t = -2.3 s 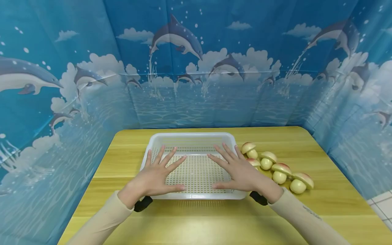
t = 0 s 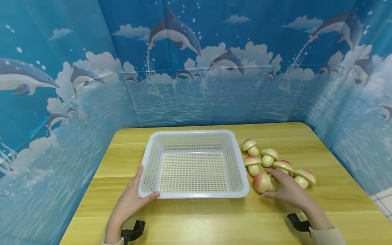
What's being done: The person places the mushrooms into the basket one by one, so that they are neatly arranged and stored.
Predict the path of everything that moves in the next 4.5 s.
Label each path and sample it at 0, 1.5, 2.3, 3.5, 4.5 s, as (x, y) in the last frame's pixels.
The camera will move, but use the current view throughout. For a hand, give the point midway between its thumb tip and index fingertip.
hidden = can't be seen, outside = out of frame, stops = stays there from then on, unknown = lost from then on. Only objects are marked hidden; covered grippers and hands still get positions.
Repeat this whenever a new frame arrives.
right hand: (269, 181) (267, 187) stops

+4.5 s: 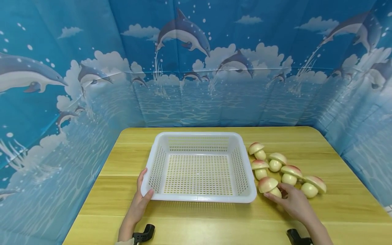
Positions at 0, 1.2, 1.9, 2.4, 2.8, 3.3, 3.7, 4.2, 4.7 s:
cream toy mushroom with red-tinted cap: (269, 187) (264, 163) (236, 146) (226, 141) (212, 137) (195, 132) (188, 136) (184, 140) (180, 146)
right hand: (276, 194) (270, 172) (243, 155) (233, 148) (219, 145) (201, 139) (195, 143) (192, 147) (190, 151)

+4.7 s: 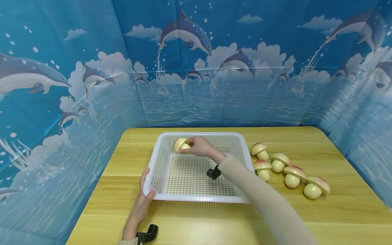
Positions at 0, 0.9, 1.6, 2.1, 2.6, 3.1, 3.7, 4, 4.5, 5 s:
cream toy mushroom with red-tinted cap: (182, 146) (178, 152) (178, 154) (178, 156) stops
right hand: (191, 151) (188, 156) (187, 157) (186, 160) (187, 162) (188, 163) (190, 163) (192, 163) (195, 160) (206, 148)

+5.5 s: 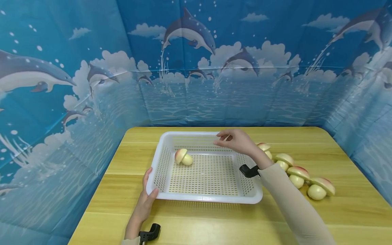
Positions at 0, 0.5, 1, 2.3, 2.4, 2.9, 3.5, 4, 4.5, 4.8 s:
right hand: (221, 140) (252, 135) (270, 147) (278, 172) (278, 173) (274, 178) (273, 177) stops

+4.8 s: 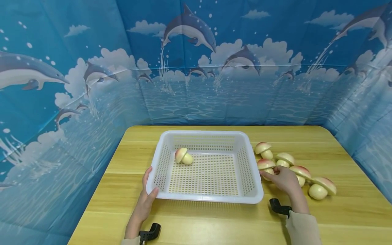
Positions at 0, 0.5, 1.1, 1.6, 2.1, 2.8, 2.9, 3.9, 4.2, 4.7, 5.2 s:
cream toy mushroom with red-tinted cap: (267, 168) (269, 164) (272, 158) (271, 153) (266, 147) (250, 135) (245, 134) (217, 142) (212, 145) (206, 149) (204, 153)
right hand: (274, 174) (278, 171) (276, 165) (276, 157) (271, 151) (256, 143) (251, 142) (225, 148) (220, 152) (215, 155) (212, 159)

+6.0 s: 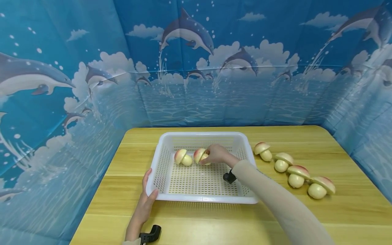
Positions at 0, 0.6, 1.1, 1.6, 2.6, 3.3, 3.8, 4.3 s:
right hand: (210, 162) (211, 162) (211, 161) (212, 161) (225, 143) (254, 130) (268, 137) (273, 144)

